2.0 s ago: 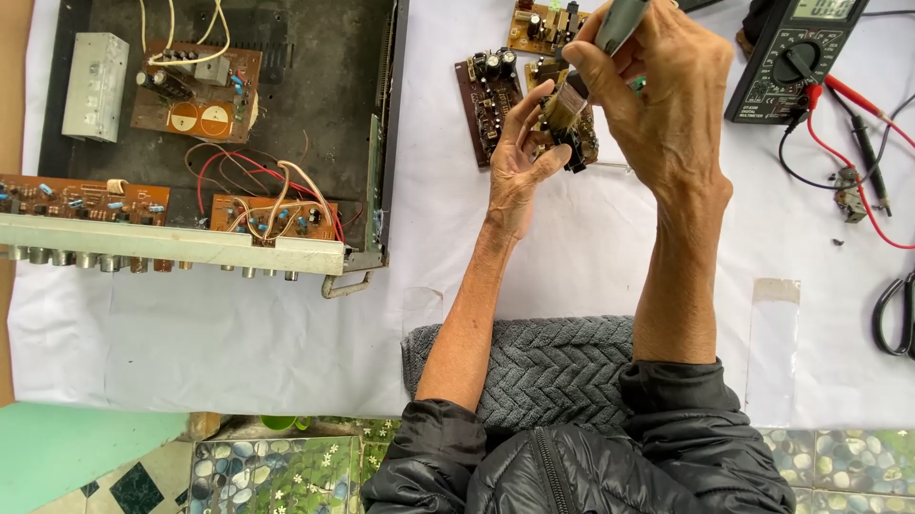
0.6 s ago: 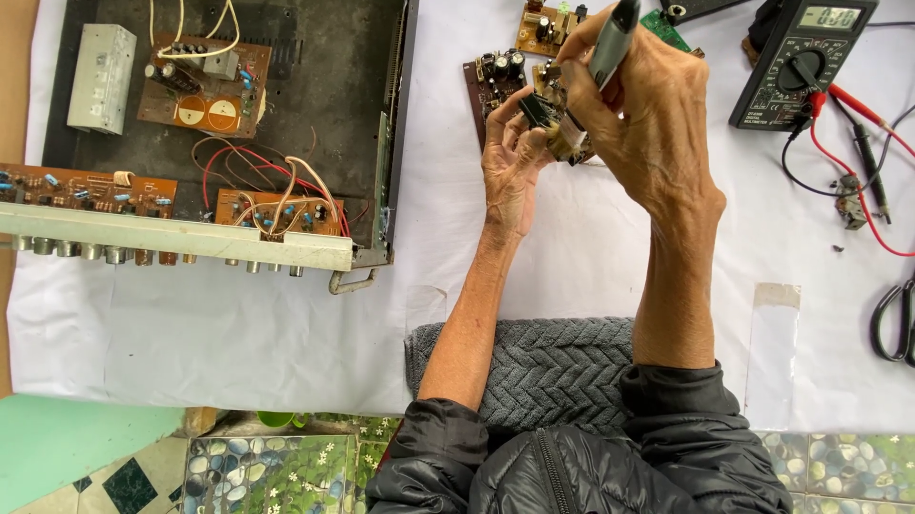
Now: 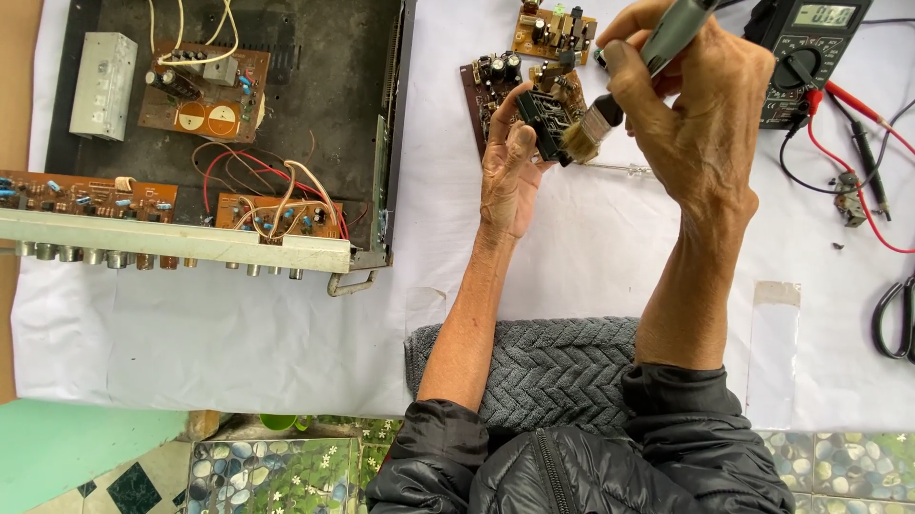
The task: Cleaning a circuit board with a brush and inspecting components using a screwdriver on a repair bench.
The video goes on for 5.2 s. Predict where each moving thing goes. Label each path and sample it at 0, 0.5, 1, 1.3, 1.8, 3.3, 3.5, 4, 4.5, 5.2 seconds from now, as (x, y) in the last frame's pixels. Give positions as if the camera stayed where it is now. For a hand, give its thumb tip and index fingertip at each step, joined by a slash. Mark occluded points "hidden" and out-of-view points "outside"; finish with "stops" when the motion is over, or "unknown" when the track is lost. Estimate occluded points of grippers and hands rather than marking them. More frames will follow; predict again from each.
gray-handled paintbrush: (642, 69) (617, 82) (650, 70) (606, 86) (638, 67) (622, 62) (593, 77) (618, 63) (621, 64) (626, 62)
left hand: (532, 130)/(525, 84) (539, 131)/(523, 86) (508, 127)/(508, 89) (507, 131)/(505, 91) (518, 130)/(514, 87) (528, 140)/(527, 79) (532, 141)/(529, 79) (532, 144)/(531, 81) (532, 143)/(535, 81) (535, 149)/(538, 84)
right hand: (621, 42)/(608, 48) (597, 51)/(590, 61) (634, 38)/(614, 42) (573, 67)/(566, 80) (612, 36)/(605, 36) (595, 30)/(593, 42) (563, 51)/(564, 62) (589, 33)/(588, 45) (596, 34)/(597, 43) (607, 32)/(607, 44)

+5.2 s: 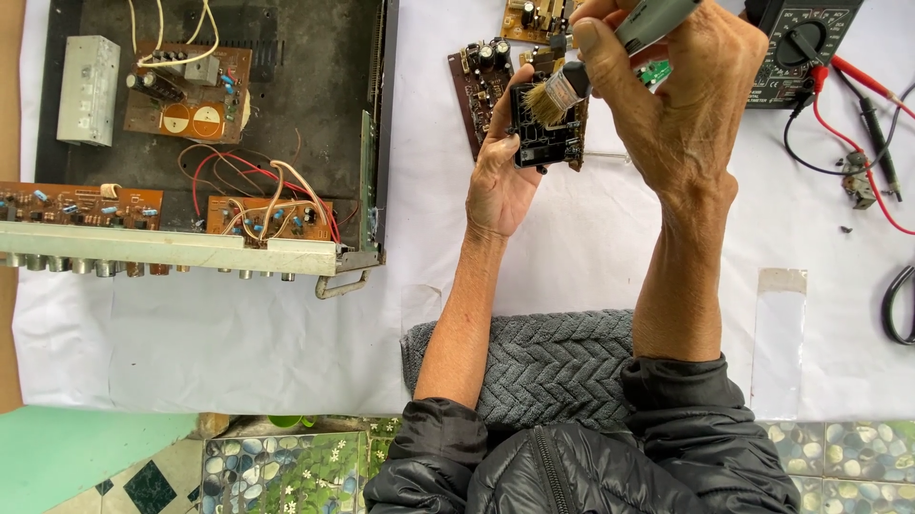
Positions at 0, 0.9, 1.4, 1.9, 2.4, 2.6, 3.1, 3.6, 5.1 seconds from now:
circuit board with black heatsink: (548, 126) (547, 125) (548, 123) (555, 125) (587, 142) (584, 140) (596, 159) (605, 159) (540, 116)
left hand: (523, 139)/(525, 71) (521, 136)/(525, 69) (524, 132)/(524, 69) (534, 139)/(533, 73) (578, 157)/(578, 107) (578, 153)/(575, 108) (599, 173)/(607, 131) (582, 182)/(618, 156) (517, 129)/(515, 73)
right hand: (585, 14)/(587, 27) (579, 18)/(578, 34) (579, 17)/(580, 32) (579, 16)/(581, 35) (578, 15)/(582, 35) (574, 16)/(584, 35) (578, 10)/(582, 28) (568, 17)/(576, 32) (561, 22)/(570, 35)

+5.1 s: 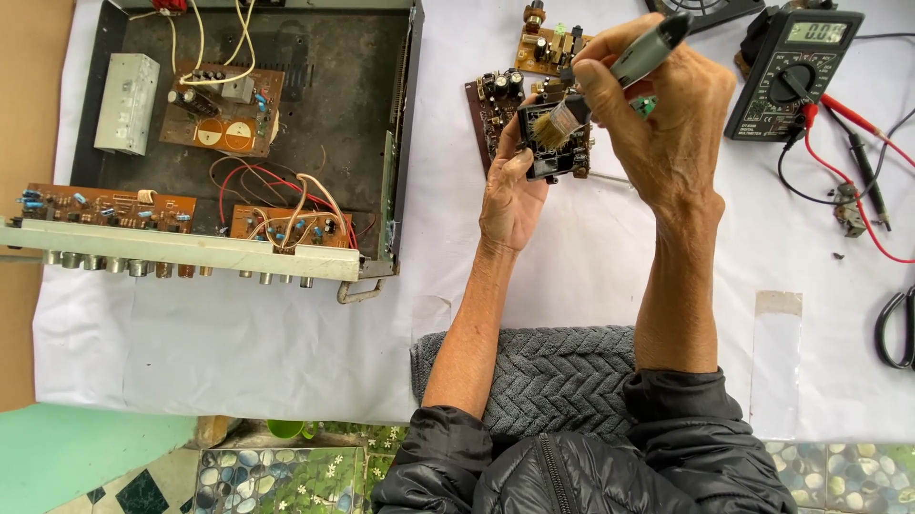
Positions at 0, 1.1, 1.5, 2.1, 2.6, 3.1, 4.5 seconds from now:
gray-handled paintbrush: (609, 83) (564, 112) (572, 110) (629, 89) (651, 89) stops
circuit board with black heatsink: (553, 140) (541, 133) (544, 132) (548, 142) (550, 156) stops
left hand: (531, 151)/(530, 99) (511, 146)/(506, 98) (515, 144)/(510, 96) (520, 151)/(520, 98) (521, 163)/(529, 105) (526, 168)/(536, 108) (523, 170)/(525, 122)
right hand: (580, 56)/(587, 68) (531, 113)/(549, 116) (537, 116)/(553, 117) (587, 86)/(595, 89) (614, 71)/(618, 76) (608, 71)/(616, 77) (601, 59)/(609, 79)

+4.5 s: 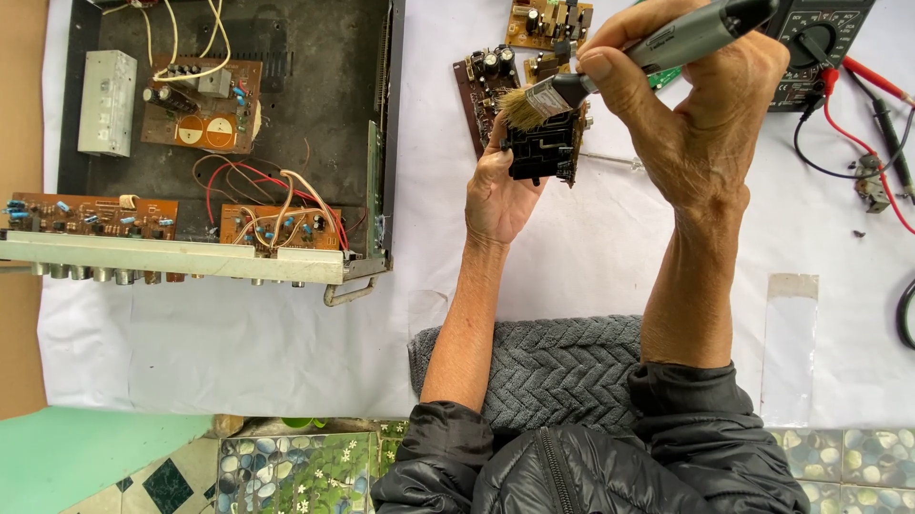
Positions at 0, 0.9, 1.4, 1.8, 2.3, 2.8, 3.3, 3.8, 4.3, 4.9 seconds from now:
gray-handled paintbrush: (632, 63) (630, 60) (622, 61) (619, 60) (612, 61) (602, 66) (593, 71) (588, 74) (577, 79) (571, 84)
left hand: (513, 155)/(514, 104) (517, 152)/(518, 100) (518, 145)/(527, 88) (517, 145)/(528, 87) (515, 141)/(520, 90) (518, 140)/(521, 92) (515, 140)/(513, 100) stops
right hand: (580, 35)/(592, 56) (579, 33)/(594, 50) (574, 37)/(591, 50) (574, 37)/(587, 50) (566, 43)/(581, 53) (558, 50)/(573, 61) (552, 52)/(567, 67) (551, 53)/(562, 68) (535, 62)/(550, 79) (526, 69)/(544, 81)

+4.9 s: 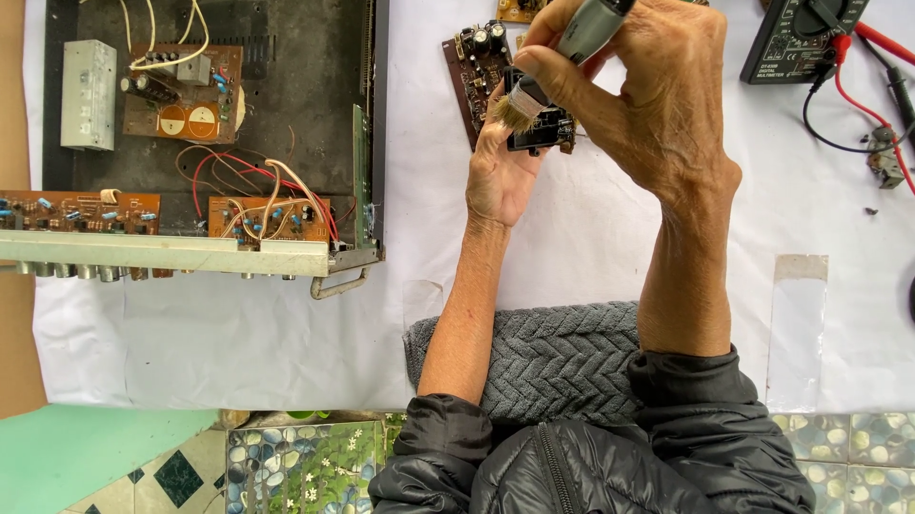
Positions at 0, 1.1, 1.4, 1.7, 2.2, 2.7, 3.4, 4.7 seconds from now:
right hand: (511, 45)/(532, 58) (508, 47)/(528, 59) (518, 39)/(538, 54) (527, 33)/(547, 52) (526, 31)/(539, 50) (515, 36)/(532, 53) (520, 25)/(530, 39) (512, 30)/(522, 42)

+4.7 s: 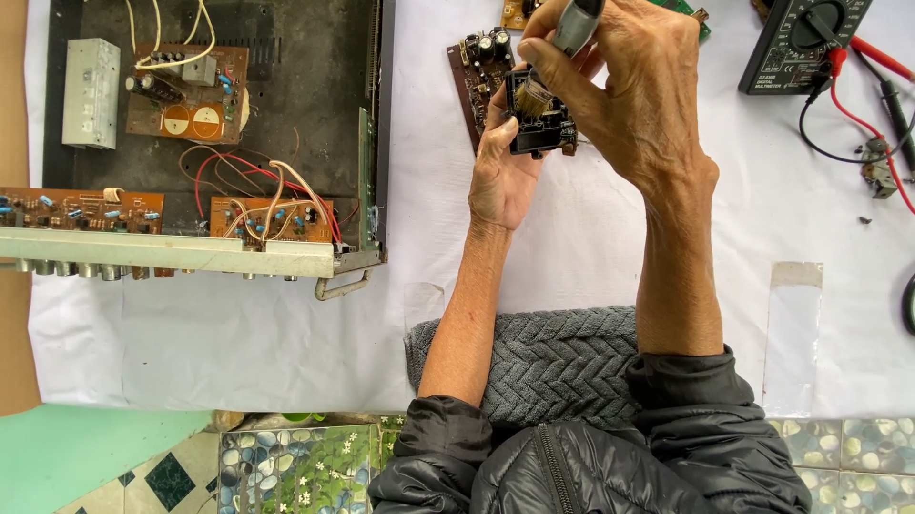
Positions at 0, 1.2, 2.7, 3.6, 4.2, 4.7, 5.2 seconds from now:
gray-handled paintbrush: (555, 59) (546, 62) (547, 63) (577, 41) (580, 39) (600, 36) (590, 61)
right hand: (521, 37)/(530, 49) (515, 45)/(524, 53) (521, 49)/(530, 59) (547, 14)/(561, 32) (547, 18)/(553, 28) outside (559, 51)/(575, 60)

